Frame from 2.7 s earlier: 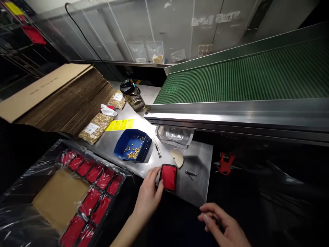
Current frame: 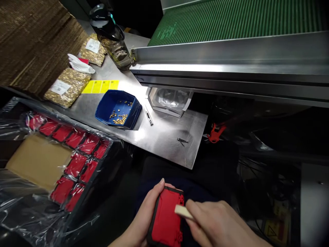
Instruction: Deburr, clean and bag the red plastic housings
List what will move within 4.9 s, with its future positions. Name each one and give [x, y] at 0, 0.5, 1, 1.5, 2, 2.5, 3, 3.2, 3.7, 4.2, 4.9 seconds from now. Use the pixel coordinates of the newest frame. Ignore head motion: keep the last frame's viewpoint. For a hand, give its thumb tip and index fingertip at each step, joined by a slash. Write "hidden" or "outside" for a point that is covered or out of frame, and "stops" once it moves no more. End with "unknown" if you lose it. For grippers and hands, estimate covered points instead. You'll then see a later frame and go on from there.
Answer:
red plastic housing with black trim: [167, 217] [163, 218] [134, 198] [121, 178] [178, 157] [184, 165] [185, 178] [186, 176] [190, 168] [182, 183] [171, 182]
beige half-round pad: [184, 212] [181, 207] [171, 145] [164, 139] stops
left hand: [163, 180]/[174, 189] [164, 180]/[175, 190] [137, 180]/[152, 163] [143, 206]/[133, 156] [177, 171]/[170, 148] [178, 175]/[173, 154] [158, 167]/[173, 155] [163, 173]/[178, 157] [170, 175]/[178, 156] [160, 163]/[192, 167] [156, 161]/[183, 161]
right hand: [187, 221]/[187, 224] [184, 220]/[184, 225] [170, 141]/[171, 142] [162, 183]/[154, 165] [184, 172]/[184, 153] [193, 177]/[187, 164] [187, 191]/[189, 168] [183, 197]/[184, 174] [180, 188]/[177, 185] [201, 180]/[198, 171] [220, 144]/[221, 132]

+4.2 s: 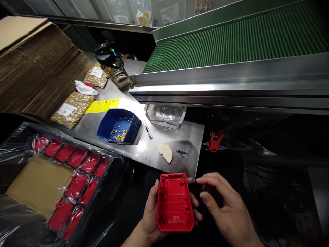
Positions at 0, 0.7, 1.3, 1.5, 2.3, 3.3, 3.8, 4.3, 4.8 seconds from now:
red plastic housing with black trim: [174, 202] [167, 200] [154, 199] [159, 191] [157, 196] [147, 153] [139, 156] stops
orange air blow gun: [214, 142] [214, 142] [215, 161] [210, 196] [210, 181] [212, 144] stops
left hand: [160, 180]/[192, 181] [156, 176]/[183, 175] [157, 198]/[156, 173] [163, 204]/[154, 171] [157, 220]/[167, 175] [153, 156]/[141, 143] [165, 136]/[166, 136] [171, 107]/[168, 105] [169, 114]/[170, 119]
right hand: [201, 195]/[198, 185] [221, 153]/[220, 141] [219, 156]/[210, 153] [221, 195]/[216, 192] [225, 188]/[224, 191] [218, 147]/[213, 137] [219, 152]/[219, 145] [230, 172]/[228, 169] [211, 160]/[208, 156]

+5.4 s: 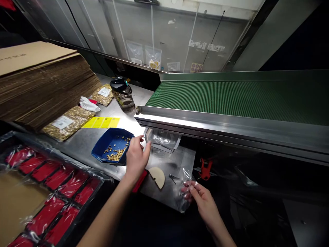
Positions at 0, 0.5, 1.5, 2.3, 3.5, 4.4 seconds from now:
red plastic housing with black trim: [139, 181] [139, 181] [139, 181] [139, 181] [173, 198] [184, 189]
small clear plastic bag: [186, 190] [188, 202] [184, 209] [130, 232] [161, 186] [176, 178]
left hand: [150, 143]/[145, 137] [148, 131]/[145, 137] [180, 197]/[179, 196] [123, 233]/outside [148, 200]/[153, 199] [176, 209]/[181, 208]
right hand: [190, 184]/[184, 184] [190, 192]/[184, 192] [185, 194]/[193, 205] [149, 193]/[149, 189] [177, 205]/[177, 193] [189, 195]/[187, 186]

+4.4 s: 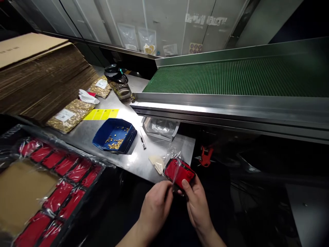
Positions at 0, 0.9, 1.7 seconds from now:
red plastic housing with black trim: [179, 173] [163, 206] [168, 204]
small clear plastic bag: [172, 163] [166, 195] [170, 207]
left hand: [172, 191]/[176, 189] [160, 192]/[159, 201] [155, 212]/[150, 224]
right hand: [184, 178]/[183, 170] [173, 208]/[175, 200] [192, 213]/[185, 205]

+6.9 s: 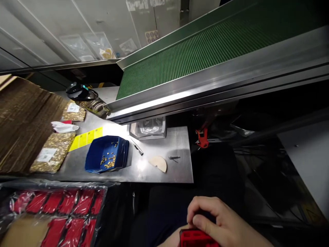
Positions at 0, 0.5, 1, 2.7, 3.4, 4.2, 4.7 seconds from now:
red plastic housing with black trim: [198, 239] [201, 237] [203, 239] [179, 229] [174, 230] [179, 234] [180, 235]
metal nail clipper: [174, 158] [174, 158] [174, 158] [174, 158] [173, 216] stops
right hand: [193, 219]/[191, 227] [199, 211]/[196, 223] [201, 206]/[198, 217] [182, 168]/[180, 161] [182, 224]/[177, 221] [186, 224]/[178, 217] [186, 224]/[181, 222]

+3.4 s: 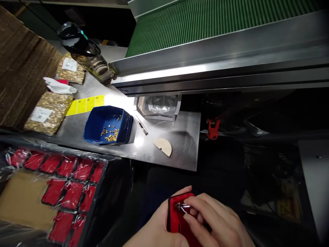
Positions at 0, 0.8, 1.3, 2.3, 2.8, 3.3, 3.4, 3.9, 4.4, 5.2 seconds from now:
red plastic housing with black trim: [181, 220] [185, 224] [186, 224] [192, 227] [192, 225] [187, 225] [187, 227] [190, 230] [186, 237] [188, 233]
metal nail clipper: [183, 207] [185, 209] [186, 208] [184, 205] [203, 164] [189, 144] [191, 160] [183, 201] [180, 202] [184, 138]
left hand: outside/[191, 190] outside/[197, 196] outside/[195, 196] [191, 243]/[194, 192] [188, 243]/[193, 191] outside/[187, 193] outside/[187, 194] [190, 230]/[192, 194] [189, 229]/[198, 202] [190, 244]/[190, 191]
right hand: [192, 217]/[185, 212] [197, 218]/[187, 208] [199, 220]/[190, 213] [196, 212]/[187, 207] [204, 170]/[202, 165] [188, 146]/[188, 144] [193, 165]/[191, 159] [195, 208]/[185, 202] [193, 209]/[185, 199] [183, 142]/[185, 135]

